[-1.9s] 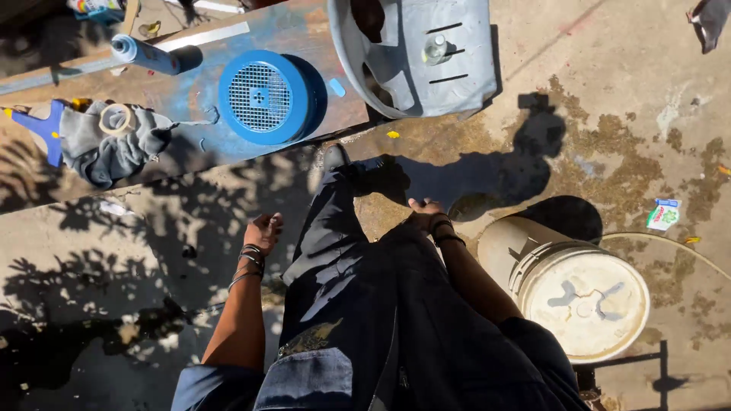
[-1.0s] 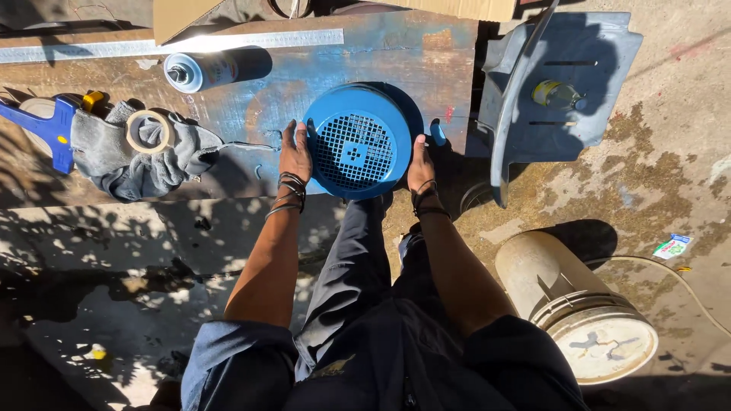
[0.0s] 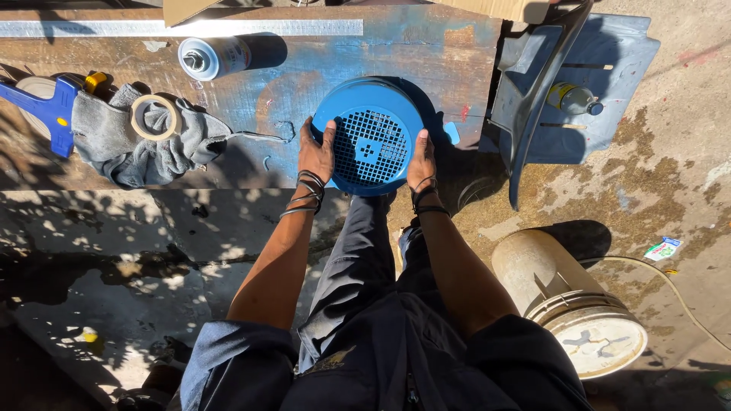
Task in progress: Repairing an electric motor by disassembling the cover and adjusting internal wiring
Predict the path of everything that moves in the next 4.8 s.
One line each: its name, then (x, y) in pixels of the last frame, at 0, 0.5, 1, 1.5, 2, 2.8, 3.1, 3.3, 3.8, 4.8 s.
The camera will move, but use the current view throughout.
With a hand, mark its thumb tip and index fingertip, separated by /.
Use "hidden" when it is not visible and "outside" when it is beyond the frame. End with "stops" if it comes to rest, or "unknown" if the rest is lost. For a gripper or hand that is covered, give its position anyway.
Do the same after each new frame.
blue motor fan cover: (368, 136) (344, 145) (362, 196) (506, 357) outside outside outside outside outside outside
left hand: (332, 120)/(310, 118) (282, 117)/(282, 123) (295, 145)/(301, 135) (456, 288)/(442, 254) outside outside/(460, 382) (423, 310)/(411, 287) (439, 319)/(430, 296) outside outside
right hand: (423, 127)/(424, 130) (417, 145)/(414, 149) (431, 207)/(417, 230) (522, 374)/(505, 354) outside outside outside outside outside outside

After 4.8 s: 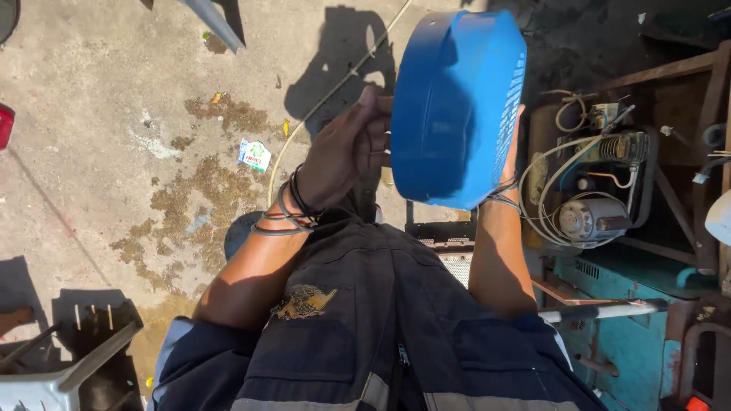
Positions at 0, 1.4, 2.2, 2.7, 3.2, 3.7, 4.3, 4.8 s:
blue motor fan cover: (457, 110) outside outside outside outside outside outside outside
left hand: (357, 93)/(407, 104) outside outside outside outside outside outside outside
right hand: (501, 99)/(455, 99) outside outside outside outside outside outside outside

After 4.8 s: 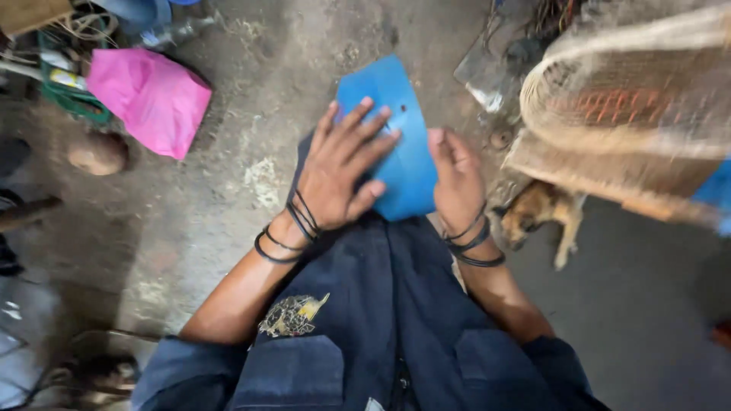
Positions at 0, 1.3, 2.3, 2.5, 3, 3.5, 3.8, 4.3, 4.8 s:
blue motor fan cover: (388, 137) outside hidden hidden hidden hidden hidden hidden hidden
left hand: (386, 193)/(400, 136) outside unknown

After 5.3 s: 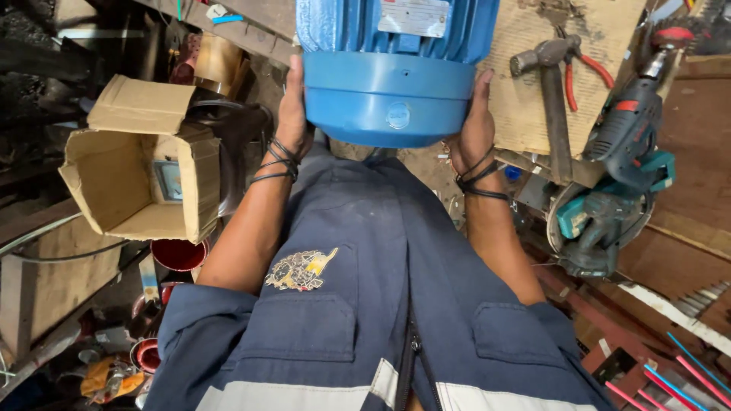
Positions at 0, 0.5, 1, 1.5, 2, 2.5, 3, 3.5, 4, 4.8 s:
blue motor fan cover: (388, 98) (363, 105) stops
square blue-gray metal lid holding screws: (168, 180) (168, 180) (168, 180) (168, 180) (195, 177) (173, 180) (91, 195) (254, 237) (482, 193) (505, 90)
left hand: (292, 64)/(318, 60) (261, 78)/(287, 64) (255, 198)/(259, 197) (154, 195)/(147, 191) (171, 179)/(174, 171) (148, 178)/(146, 171) (74, 203)/(79, 203) (221, 239)/(221, 232) (345, 203)/(338, 195) (312, 198)/(302, 203)
right hand: (492, 79)/(451, 65) (540, 95)/(510, 76) (409, 164)/(413, 166) (433, 193)/(431, 195) (388, 259)/(399, 270) (363, 242)/(372, 244) (265, 194)/(274, 185) (308, 229)/(303, 228) (509, 206)/(489, 224) (541, 78)/(529, 98)

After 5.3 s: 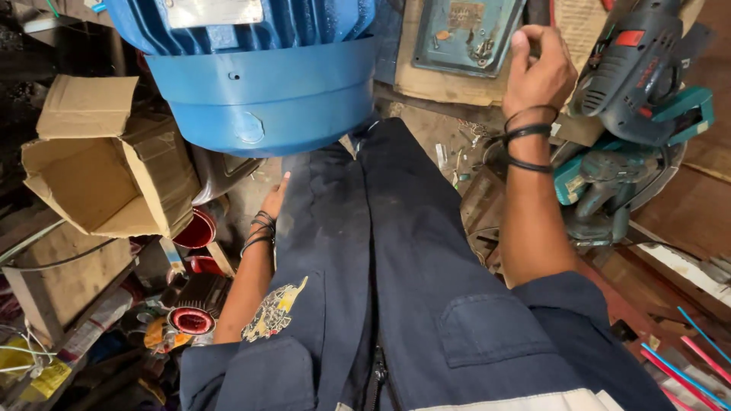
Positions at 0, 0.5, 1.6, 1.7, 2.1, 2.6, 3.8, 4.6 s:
small metal screw: hidden hidden hidden hidden hidden (439, 146) (435, 150) (424, 140)
left hand: (286, 175)/(284, 190) (283, 174)/(276, 188) (285, 172)/(278, 176) (285, 171)/(277, 175) (296, 167)/(284, 164) (444, 152)/(449, 130) (433, 154)/(431, 146) (428, 155)/(425, 133)
right hand: (517, 35)/(518, 34) (535, 13)/(542, 4) (510, 20)/(518, 8) (482, 33)/(494, 16) (468, 26)/(477, 22) (451, 141)/(448, 136) (440, 147)/(441, 142) (440, 134)/(434, 139)

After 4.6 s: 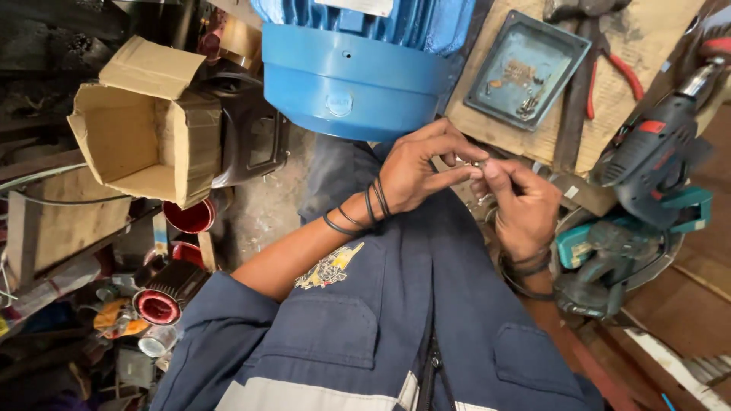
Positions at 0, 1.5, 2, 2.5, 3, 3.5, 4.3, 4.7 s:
blue motor fan cover: (354, 87) (327, 82) (333, 81) (334, 81) (341, 78) stops
small metal screw: (475, 164) (328, 54) (333, 54) (336, 54) (345, 49) (332, 54) (329, 54) (338, 53)
left hand: (480, 175)/(483, 155) (310, 89)/(307, 16) (324, 99)/(308, 16) (312, 92)/(312, 19) (343, 124)/(310, 18) (347, 122)/(310, 19) (331, 117)/(309, 17) (338, 130)/(311, 18)
right hand: (487, 165)/(479, 168) (335, 60)/(324, 43) (338, 50)/(335, 45) (348, 53)/(335, 42) (358, 51)/(346, 38) (343, 52)/(328, 43) (340, 58)/(326, 44) (352, 49)/(339, 41)

